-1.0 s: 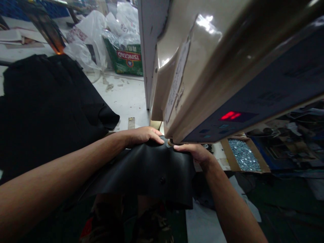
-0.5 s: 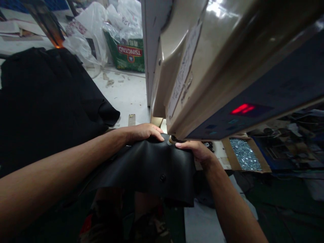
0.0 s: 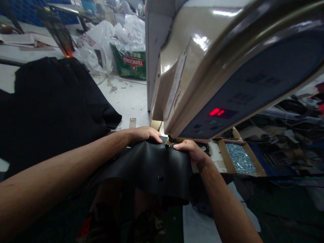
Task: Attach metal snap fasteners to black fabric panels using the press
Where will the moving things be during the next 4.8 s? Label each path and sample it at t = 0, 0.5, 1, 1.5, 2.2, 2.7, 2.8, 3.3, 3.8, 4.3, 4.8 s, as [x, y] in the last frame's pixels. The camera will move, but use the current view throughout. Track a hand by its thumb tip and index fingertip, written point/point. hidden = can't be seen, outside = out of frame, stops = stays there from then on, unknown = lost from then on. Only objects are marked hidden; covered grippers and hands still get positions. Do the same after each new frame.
black fabric panel: [149, 170] [134, 226] outside outside outside outside outside outside outside outside outside
left hand: [163, 143]/[164, 138] [162, 180]/[165, 179] outside/[145, 242] outside outside outside outside outside outside outside outside
right hand: [175, 148]/[177, 149] [175, 183]/[175, 167] outside outside outside outside outside [116, 242]/outside outside outside outside

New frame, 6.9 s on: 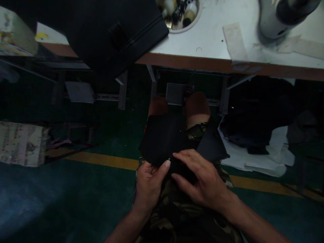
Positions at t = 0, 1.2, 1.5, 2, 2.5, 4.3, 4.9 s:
black fabric panel: [170, 140] [166, 140] [164, 140] [164, 141] [165, 140] [163, 147] [180, 150]
left hand: [168, 162]/[164, 151] [161, 155]/[161, 149] [160, 155]/[160, 149] [159, 154]/[161, 153] [160, 166]/[160, 158] unknown
right hand: [176, 177]/[173, 156] [172, 158]/[170, 152] [171, 158]/[169, 152] [169, 162]/[167, 156] [168, 175]/[168, 159] [177, 165]/[168, 154] [186, 142]/[182, 145]

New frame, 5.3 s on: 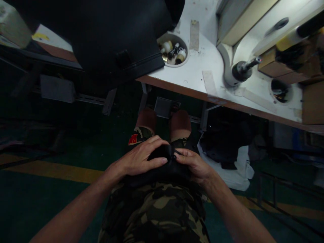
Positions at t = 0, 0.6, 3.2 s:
black fabric panel: [162, 170] [160, 171] [211, 165]
left hand: [167, 161]/[170, 148] [176, 166]/[167, 156] [208, 154]/[196, 141]
right hand: [174, 157]/[170, 158] [178, 156]/[172, 157] [221, 164]/[217, 149]

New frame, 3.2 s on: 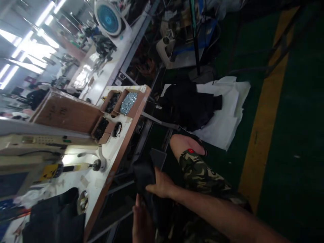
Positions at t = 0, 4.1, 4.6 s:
black fabric panel: [151, 192] hidden [84, 209]
right hand: [146, 189]/[150, 173] [100, 110]/[97, 108] [93, 136]/[90, 136]

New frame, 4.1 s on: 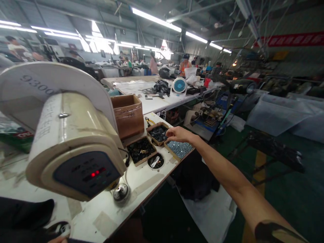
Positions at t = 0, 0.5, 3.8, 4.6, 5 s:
small silver snap part: hidden hidden [177, 139] [119, 188] [119, 188]
right hand: [169, 141]/[168, 137] [144, 155]/[141, 153] [176, 142]/[176, 140] [121, 187]/[125, 185] [119, 188]/[123, 180]

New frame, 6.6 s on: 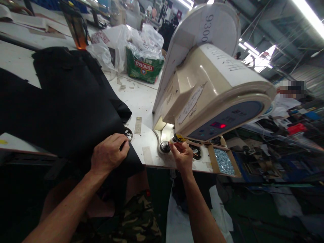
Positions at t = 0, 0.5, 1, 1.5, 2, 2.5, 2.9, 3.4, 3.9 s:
small dark snap part: hidden hidden hidden [212, 131] [218, 130] [172, 146] [167, 146] [168, 147] [172, 142]
right hand: [170, 144]/[172, 142] [222, 133]/[222, 131] [210, 136]/[212, 133] [211, 132]/[212, 132] [220, 128]/[218, 130] [173, 146]/[173, 146] [167, 147]/[168, 145] [167, 149]/[171, 148] [173, 144]/[172, 148]

